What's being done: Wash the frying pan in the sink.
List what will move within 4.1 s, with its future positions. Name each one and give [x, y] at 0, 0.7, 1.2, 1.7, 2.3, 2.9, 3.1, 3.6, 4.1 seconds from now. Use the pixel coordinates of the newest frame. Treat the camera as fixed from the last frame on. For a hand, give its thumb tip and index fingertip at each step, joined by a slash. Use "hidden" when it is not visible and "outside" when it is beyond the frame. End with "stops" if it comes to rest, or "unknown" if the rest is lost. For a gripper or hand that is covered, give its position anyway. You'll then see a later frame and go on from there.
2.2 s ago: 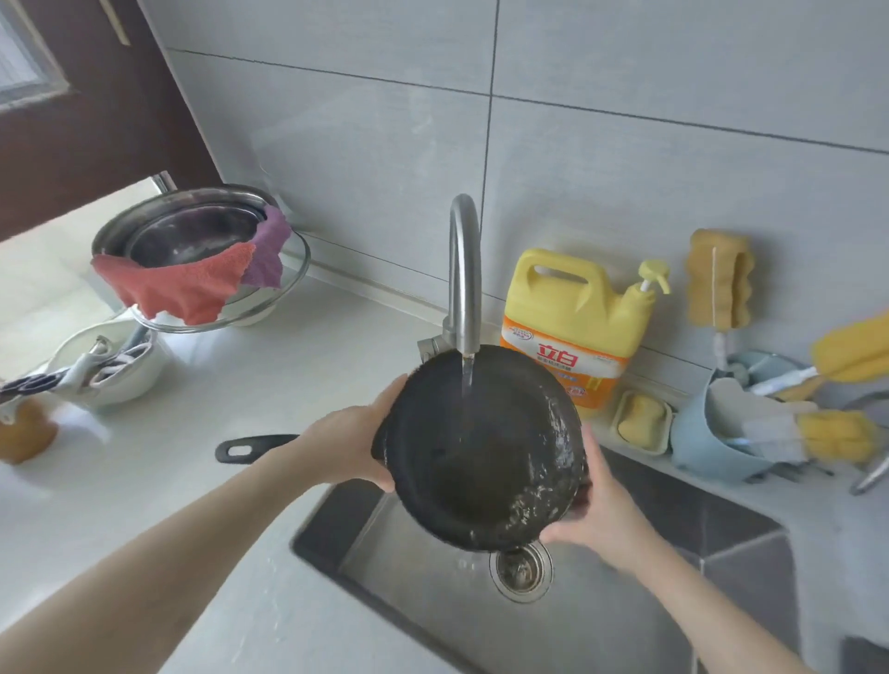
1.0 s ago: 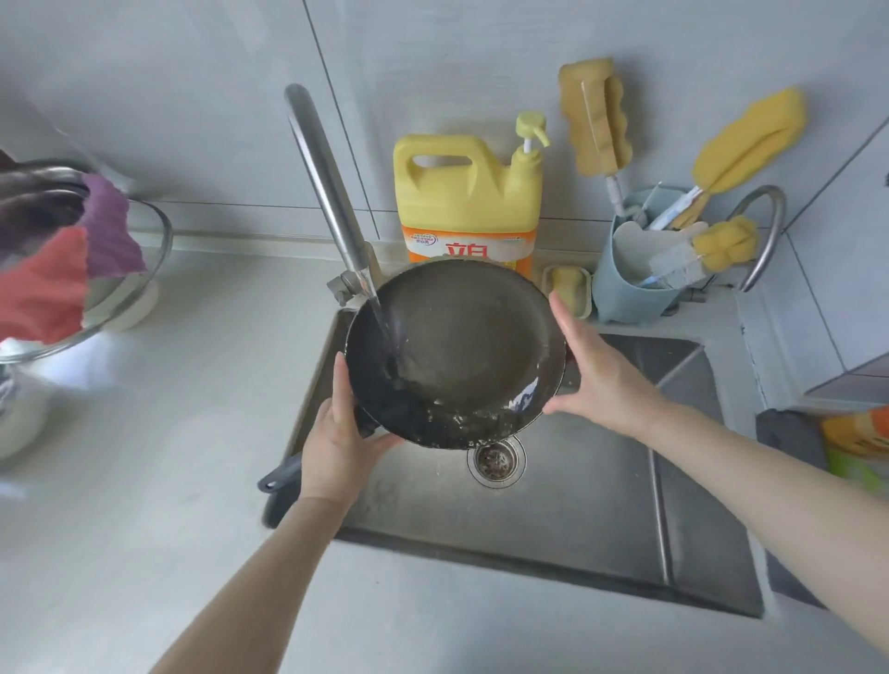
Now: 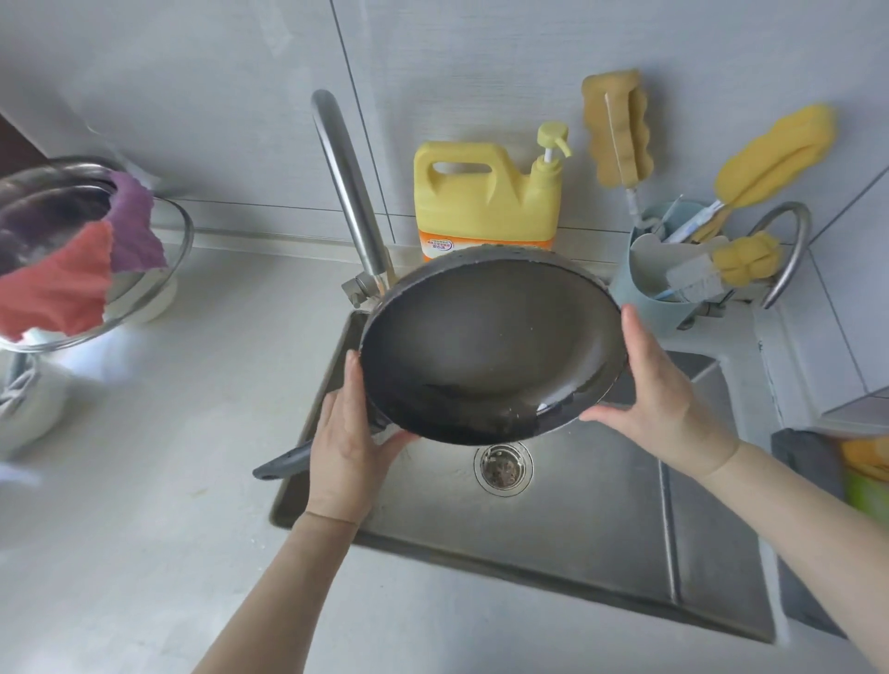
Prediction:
black frying pan: [492, 347] [408, 426] [465, 376] [437, 425] [472, 366] [409, 368] [410, 370] [461, 360] [381, 370]
left hand: [423, 425]/[355, 347] [320, 464]/[341, 358] [403, 466]/[376, 360] [356, 467]/[373, 359] [413, 432]/[351, 342] [362, 433]/[293, 384] [363, 436]/[294, 380] [406, 418]/[338, 351] [336, 435]/[265, 391]
right hand: [574, 416]/[616, 295] [490, 504]/[485, 392] [552, 414]/[533, 280] [513, 506]/[513, 391] [545, 426]/[570, 321] [496, 410]/[499, 308] [496, 408]/[501, 309] [539, 415]/[552, 304] [471, 407]/[473, 303]

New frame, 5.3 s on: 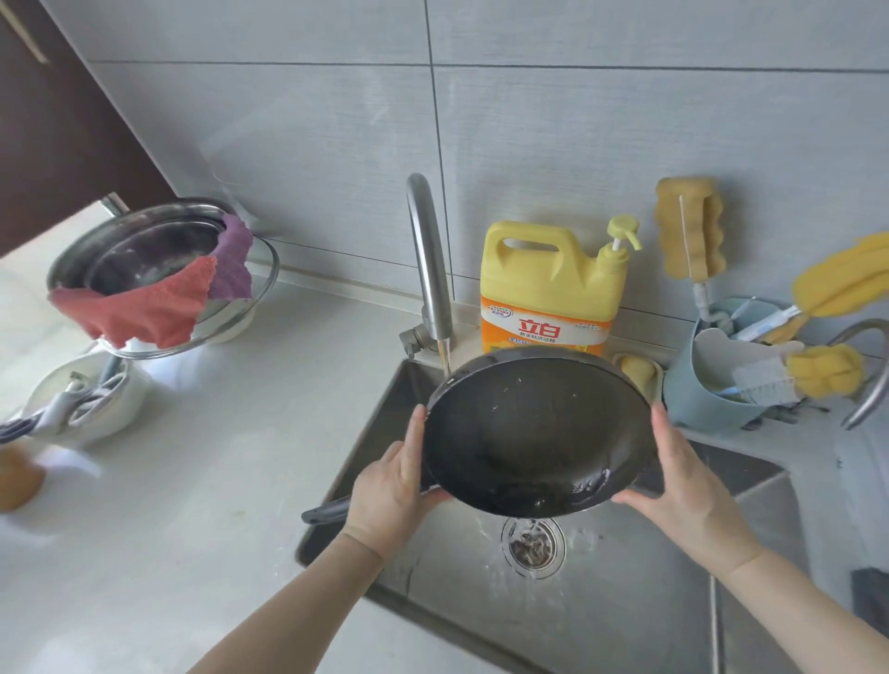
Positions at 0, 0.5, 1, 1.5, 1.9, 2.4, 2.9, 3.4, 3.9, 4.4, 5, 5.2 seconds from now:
black frying pan: [539, 434] [521, 434] [403, 433] [510, 429] [496, 428] [444, 431] [592, 413] [500, 432] [409, 433] [542, 425] [421, 436] [437, 436]
left hand: [461, 493]/[407, 394] [442, 493]/[384, 392] [349, 486]/[291, 437] [438, 481]/[381, 397] [406, 457]/[349, 389] [386, 479]/[330, 419] [496, 465]/[453, 370] [423, 479]/[366, 401] [361, 503]/[298, 428] [450, 450]/[391, 377] [362, 497]/[302, 426] [377, 499]/[321, 426]
right hand: [610, 507]/[648, 392] [596, 506]/[619, 392] [492, 471]/[501, 374] [584, 491]/[615, 385] [571, 491]/[594, 382] [529, 478]/[550, 382] [659, 492]/[715, 376] [579, 507]/[602, 387] [497, 480]/[512, 376] [611, 500]/[652, 378] [507, 486]/[520, 381] [522, 490]/[536, 380]

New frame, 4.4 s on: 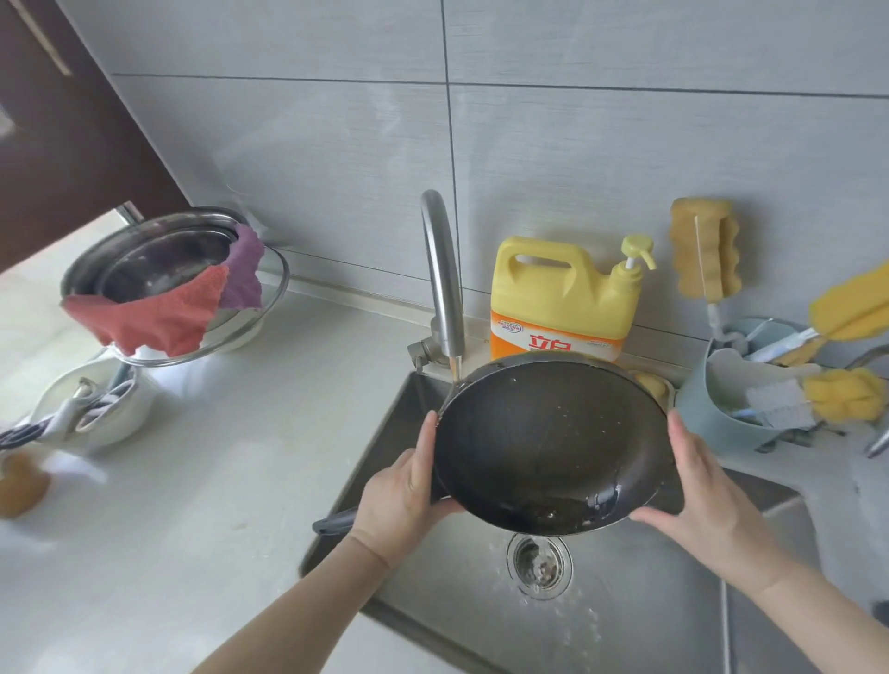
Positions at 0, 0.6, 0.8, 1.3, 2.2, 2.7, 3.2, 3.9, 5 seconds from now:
black frying pan: [553, 445] [430, 453] [446, 453] [583, 447] [467, 508] [525, 462] [482, 483] [609, 400] [478, 464]
left hand: [459, 468]/[400, 391] [369, 514]/[310, 439] [385, 516]/[328, 440] [497, 504]/[456, 397] [383, 492]/[415, 417] [433, 519]/[444, 414] [395, 494]/[428, 393] [492, 451]/[449, 386] [395, 502]/[402, 384]
right hand: [623, 523]/[667, 400] [516, 506]/[531, 399] [531, 510]/[548, 398] [651, 532]/[709, 408] [543, 622]/[534, 496] [622, 523]/[593, 387] [551, 593]/[570, 464] [685, 477]/[743, 381] [534, 568]/[580, 444]

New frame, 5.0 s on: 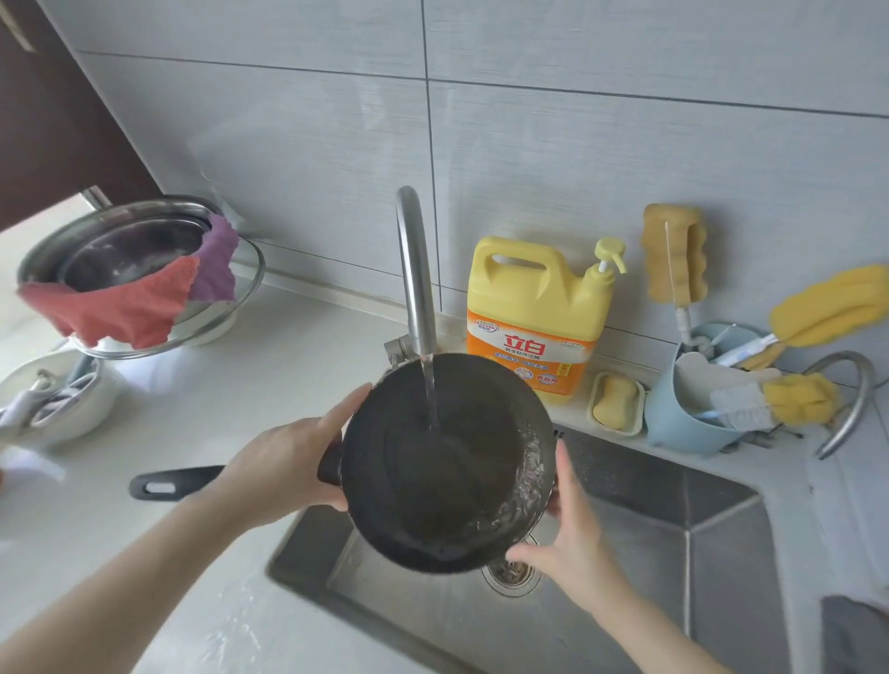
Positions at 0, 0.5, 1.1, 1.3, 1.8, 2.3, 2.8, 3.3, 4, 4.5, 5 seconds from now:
black frying pan: [449, 463] [483, 513] [528, 446] [547, 434] [607, 403] [573, 525] [561, 576] [558, 582] [557, 582] [557, 582] [556, 574]
left hand: [363, 500]/[372, 382] [382, 540]/[422, 449] [448, 497]/[431, 386] [456, 480]/[425, 391] [462, 454]/[436, 379] [497, 559]/[502, 458] [493, 598]/[503, 508] [455, 538]/[442, 512] [410, 332]/[417, 350] [481, 606]/[476, 522] [488, 600]/[489, 506]
right hand: [501, 566]/[550, 444] [579, 581]/[549, 460] [590, 523]/[641, 411] [612, 501]/[689, 398] [683, 457]/[755, 405] [632, 609]/[677, 501] [613, 653]/[639, 554] [610, 658]/[636, 558] [612, 656]/[635, 560] [612, 658]/[634, 559] [613, 651]/[630, 547]

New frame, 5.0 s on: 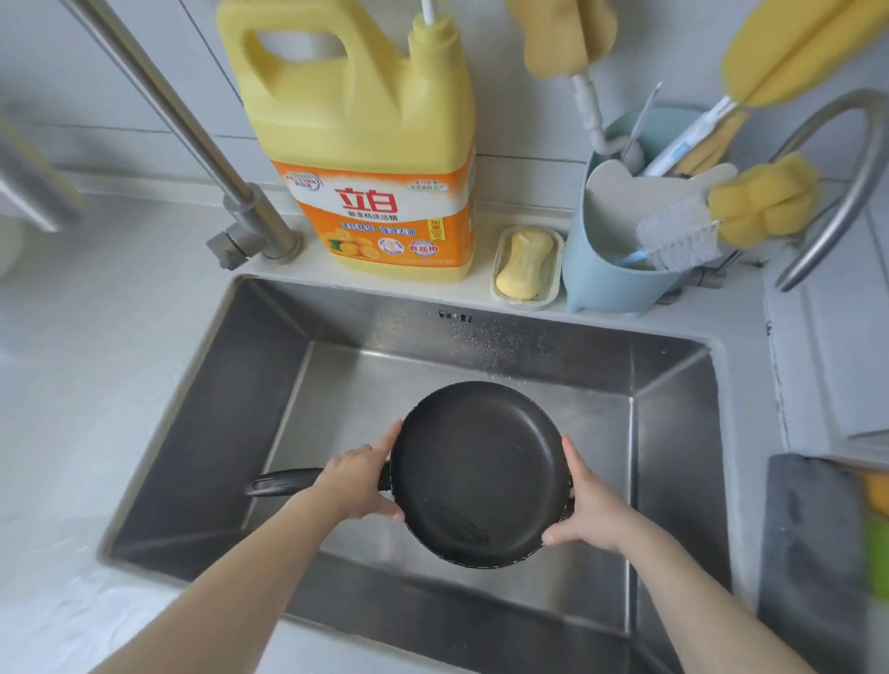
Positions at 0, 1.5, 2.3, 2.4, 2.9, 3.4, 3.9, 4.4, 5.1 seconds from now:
black frying pan: [479, 474] hidden hidden [329, 318] [338, 478] hidden hidden hidden hidden

